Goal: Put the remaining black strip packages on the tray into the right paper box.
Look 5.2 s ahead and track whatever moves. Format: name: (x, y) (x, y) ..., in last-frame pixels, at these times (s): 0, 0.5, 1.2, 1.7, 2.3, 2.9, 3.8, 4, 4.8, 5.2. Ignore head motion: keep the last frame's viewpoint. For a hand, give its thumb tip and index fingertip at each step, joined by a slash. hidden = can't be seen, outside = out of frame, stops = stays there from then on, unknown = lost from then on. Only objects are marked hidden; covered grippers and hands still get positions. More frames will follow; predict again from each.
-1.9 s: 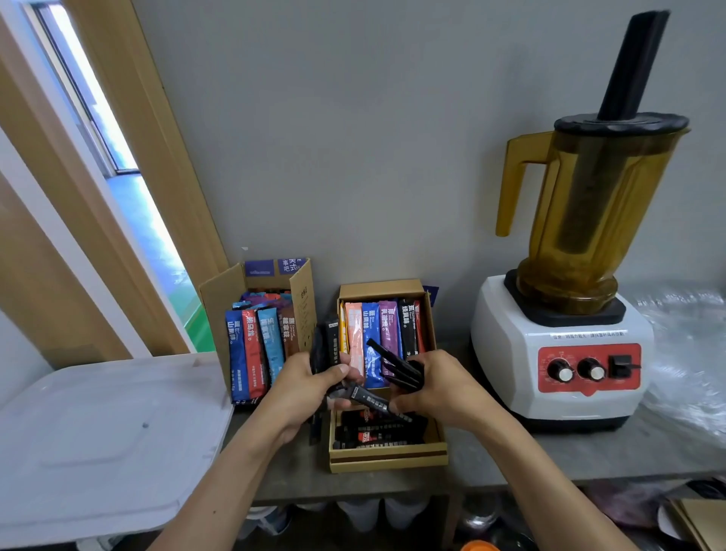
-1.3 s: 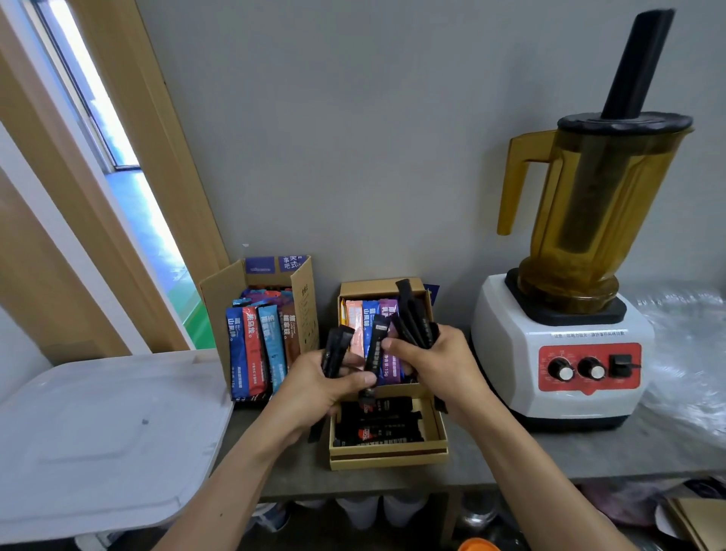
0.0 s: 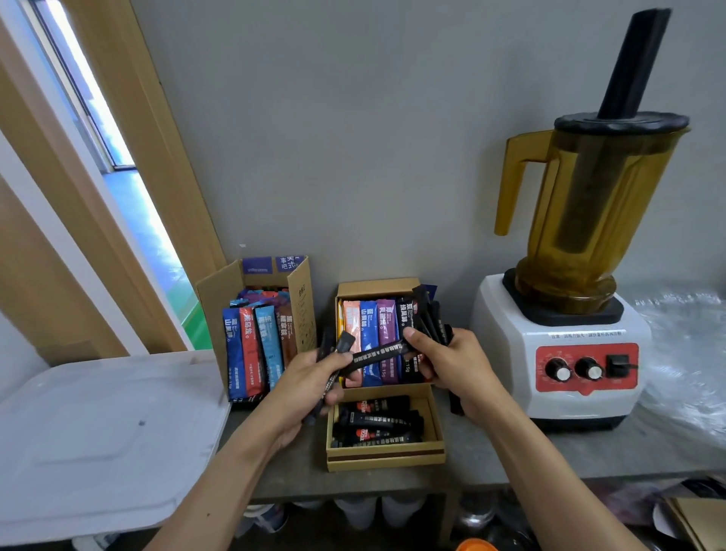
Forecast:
bunch of black strip packets: (433, 329) (421, 335) (414, 331) (441, 328) (433, 341) (427, 336) (426, 351) (427, 345) (409, 349) (420, 354)
small bunch of black strip packets: (332, 358) (325, 348) (330, 355) (318, 350) (304, 335) hidden hidden hidden hidden hidden
black strip packet: (375, 354) (382, 366) (377, 403) (377, 403) (377, 403) (377, 403) hidden hidden hidden hidden
black strip packet: hidden hidden (351, 375) (369, 358) (374, 366) hidden hidden hidden hidden hidden
black strip packet: hidden hidden hidden hidden hidden (341, 377) (381, 381) (381, 383) (379, 428) hidden
left hand: (350, 355)/(358, 373) (352, 361)/(342, 371) (356, 369)/(362, 358) (348, 357)/(355, 354) (321, 337)/(330, 331) (337, 350)/(374, 370) (352, 390)/(362, 359) (369, 404)/(369, 374) (340, 357)/(340, 344) (359, 427)/(369, 409)
right hand: (409, 329)/(412, 341) (399, 352)/(404, 353) (385, 346)/(392, 347) (416, 335)/(410, 338) (411, 363)/(417, 358) (400, 346)/(404, 343) (408, 375)/(408, 362) (398, 364)/(404, 350) (383, 372)/(390, 360) (407, 354)/(402, 357)

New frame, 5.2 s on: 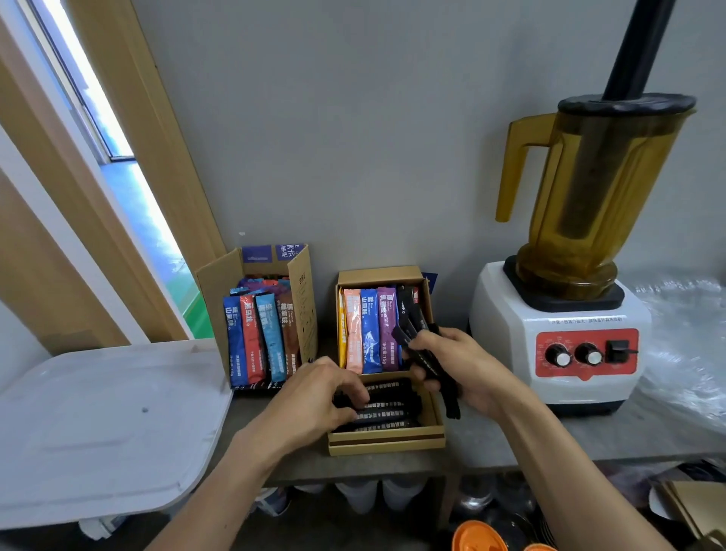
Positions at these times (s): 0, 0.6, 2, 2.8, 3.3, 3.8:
bunch of black strip packets: (421, 341) (426, 341) (401, 346) (426, 350) (424, 330) (396, 364)
black strip packet: hidden (391, 358) (373, 397) hidden hidden hidden
black strip packet: hidden hidden hidden (375, 337) (382, 334) (377, 413)
left hand: (360, 413)/(370, 395) (346, 349)/(353, 341) (380, 347)/(380, 337) (334, 344)/(340, 319) (354, 363)/(350, 337) (335, 344)/(335, 327)
right hand: (407, 340)/(402, 344) (400, 347)/(397, 345) (374, 380)/(380, 359) (401, 360)/(415, 341) (387, 338)/(388, 337) (378, 394)/(384, 389)

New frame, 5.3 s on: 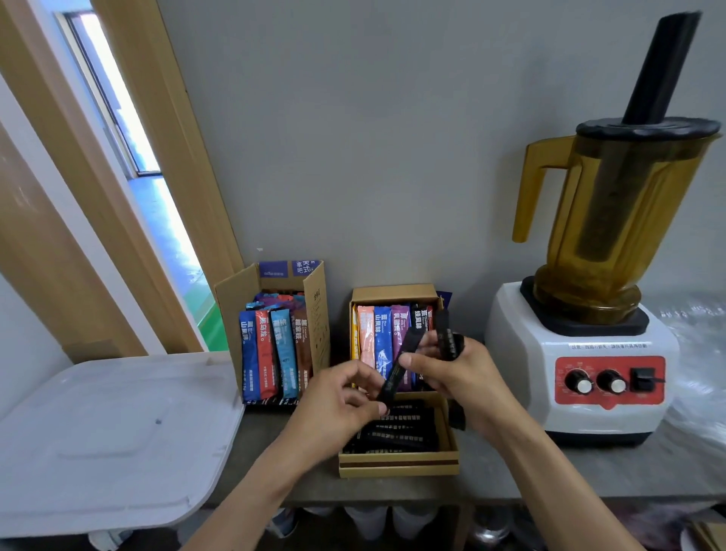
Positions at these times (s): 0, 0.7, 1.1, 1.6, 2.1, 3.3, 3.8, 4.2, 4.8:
bunch of black strip packets: (448, 347) (422, 360) (441, 365) (426, 362) (437, 370) hidden hidden hidden hidden
black strip packet: (399, 367) (393, 370) (384, 384) (372, 419) hidden hidden hidden hidden hidden
black strip packet: hidden hidden hidden hidden (408, 378) (391, 408) (396, 414) hidden hidden
black strip packet: hidden hidden hidden hidden hidden (439, 366) (440, 371) (446, 369) (407, 353)
left hand: (383, 405)/(382, 379) (384, 354)/(374, 334) (354, 375)/(355, 355) (387, 438)/(384, 416) (374, 366)/(373, 352) (374, 398)/(382, 388) (388, 417)/(395, 401) (394, 396)/(394, 380) (379, 381)/(385, 370)
right hand: (406, 358)/(415, 352) (389, 389)/(403, 378) (410, 389)/(411, 377) (407, 361)/(420, 357) (412, 367)/(404, 375) (405, 374)/(424, 368) (407, 379)/(422, 373) (482, 317)/(463, 343) (413, 347)/(407, 341)

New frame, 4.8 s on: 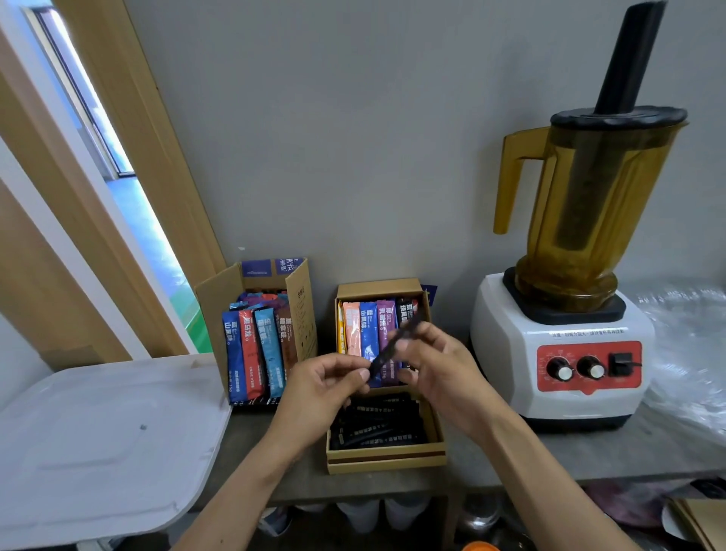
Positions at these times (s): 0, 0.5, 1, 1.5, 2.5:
black strip packet: (391, 348) (369, 354) (362, 370) (381, 373) (378, 422)
left hand: (364, 377)/(370, 365) (347, 365)/(358, 351) (339, 353)/(334, 336) (352, 390)/(354, 381) (365, 429)/(376, 406)
right hand: (397, 341)/(391, 336) (380, 360)/(381, 356) (381, 387)/(376, 368) (394, 354)/(404, 342) (393, 426)/(386, 402)

